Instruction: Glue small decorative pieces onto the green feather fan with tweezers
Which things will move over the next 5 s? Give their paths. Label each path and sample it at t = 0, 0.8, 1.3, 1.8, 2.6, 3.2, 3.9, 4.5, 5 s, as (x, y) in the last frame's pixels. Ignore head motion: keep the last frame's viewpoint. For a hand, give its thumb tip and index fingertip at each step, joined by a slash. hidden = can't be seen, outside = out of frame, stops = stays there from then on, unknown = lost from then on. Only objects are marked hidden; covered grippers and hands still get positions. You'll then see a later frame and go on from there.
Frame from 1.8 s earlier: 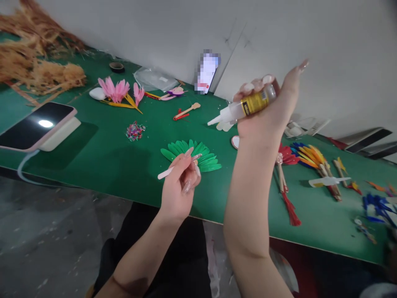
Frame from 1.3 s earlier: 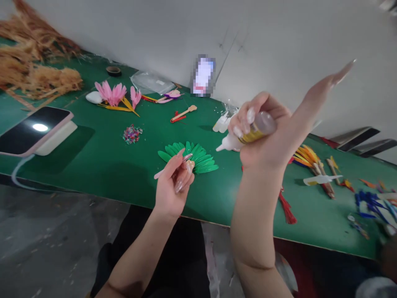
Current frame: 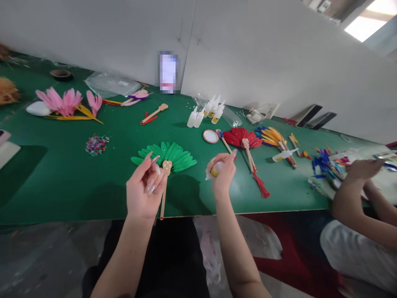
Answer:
glue bottle with yellow label: (215, 169) (217, 149) (211, 154) (203, 161) (184, 141) (184, 145) (179, 144) (210, 143) (214, 143)
pink tweezers: (151, 164) (153, 178) (146, 189) (150, 187) (134, 174) (138, 175) (138, 173) (145, 183) (143, 189)
tiny decorative rhinestone: hidden (166, 170) (164, 178) (162, 179) hidden hidden hidden (158, 175) (158, 178)
left hand: (150, 158)/(155, 169) (157, 169)/(154, 191) (155, 176)/(151, 201) (155, 177)/(151, 203) (137, 167)/(133, 189) (140, 170)/(135, 188) (142, 168)/(138, 185) (150, 174)/(145, 198) (150, 176)/(144, 202)
right hand: (239, 149)/(219, 161) (246, 68)/(253, 130) unknown

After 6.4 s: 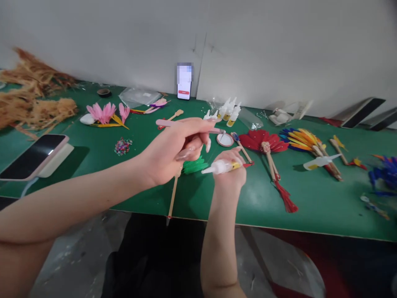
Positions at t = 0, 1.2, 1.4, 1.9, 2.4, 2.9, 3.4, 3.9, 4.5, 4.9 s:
glue bottle with yellow label: hidden (214, 169) (215, 170) (216, 172) (233, 191) (315, 187) (237, 173) stops
pink tweezers: (189, 127) (180, 129) (173, 132) (169, 140) (169, 139) (163, 128) (175, 137) (183, 144) (185, 146) (186, 147)
tiny decorative rhinestone: (223, 132) (217, 139) (210, 143) (207, 151) (207, 152) (199, 141) hidden hidden hidden hidden
left hand: (211, 122)/(205, 144) (206, 131)/(189, 150) (201, 135)/(182, 152) (197, 142)/(181, 161) (200, 139)/(177, 159) (192, 128)/(172, 149) (192, 145)/(180, 154) (192, 151)/(183, 155) (193, 152)/(187, 154) (192, 153)/(189, 153)

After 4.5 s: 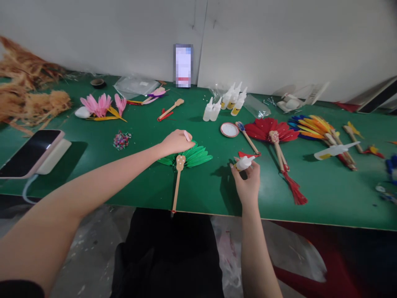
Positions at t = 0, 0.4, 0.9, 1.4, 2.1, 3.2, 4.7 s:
pink tweezers: (187, 137) (188, 138) (189, 138) (187, 137) (186, 137) (186, 137) (170, 125)
left hand: (196, 144)/(189, 146) (195, 145)/(191, 145) (195, 145)/(192, 143) (194, 145)/(189, 145) (194, 145)/(187, 147) (193, 146)/(187, 146) (190, 123)/(173, 139)
right hand: (232, 166)/(243, 161) (231, 166)/(243, 161) (242, 171)/(267, 167) (196, 166)/(199, 155) (190, 162)/(193, 152) unknown

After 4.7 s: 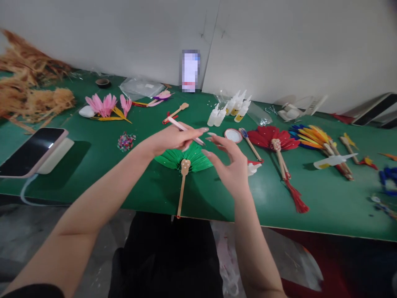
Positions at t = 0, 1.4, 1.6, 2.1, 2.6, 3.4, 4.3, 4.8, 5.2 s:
pink tweezers: (185, 131) (158, 121) (158, 121) stops
left hand: (205, 130)/(188, 145) (168, 116)/(163, 128) (169, 116)/(164, 128) (169, 116)/(164, 128) (168, 115)/(163, 128) (168, 116)/(164, 128) (169, 116)/(164, 128) (169, 116)/(164, 128) (173, 118)/(165, 133)
right hand: (208, 150)/(211, 137) (199, 154)/(194, 150) (198, 155)/(193, 151) (198, 155)/(193, 151) (200, 154)/(195, 146) (197, 156)/(195, 145) (197, 156)/(192, 146) (197, 156)/(192, 146) (199, 152)/(201, 143)

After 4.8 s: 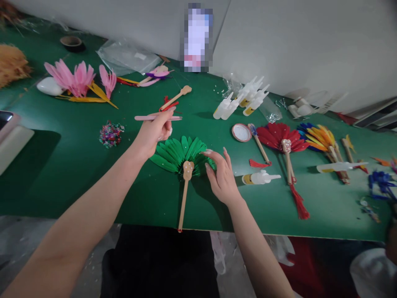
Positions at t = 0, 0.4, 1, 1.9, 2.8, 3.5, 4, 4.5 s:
pink tweezers: (158, 118) (163, 121) (156, 132) hidden hidden hidden hidden hidden
left hand: (173, 110)/(167, 129) (181, 114)/(169, 138) (183, 126)/(160, 153) unknown
right hand: (208, 167)/(204, 154) (213, 164)/(217, 153) (187, 145)/(183, 150) unknown

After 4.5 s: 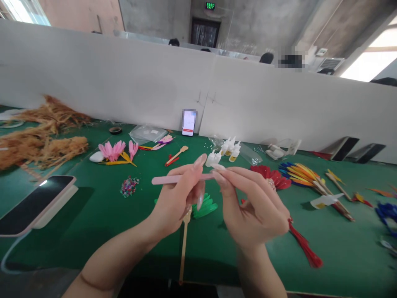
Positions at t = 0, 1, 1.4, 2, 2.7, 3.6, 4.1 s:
pink tweezers: (184, 178) (194, 190) (198, 195) (194, 190) (172, 178) (190, 180) (196, 189)
left hand: (203, 160)/(194, 200) (203, 171)/(201, 225) (212, 178)/(206, 224) (202, 170)/(198, 221) (177, 156)/(179, 210) (195, 160)/(178, 212) (207, 173)/(184, 221)
right hand: (219, 178)/(216, 175) (232, 180)/(224, 193) (235, 182)/(230, 207) (238, 177)/(229, 202) (216, 194)/(218, 197) (230, 180)/(220, 201) (232, 185)/(225, 210)

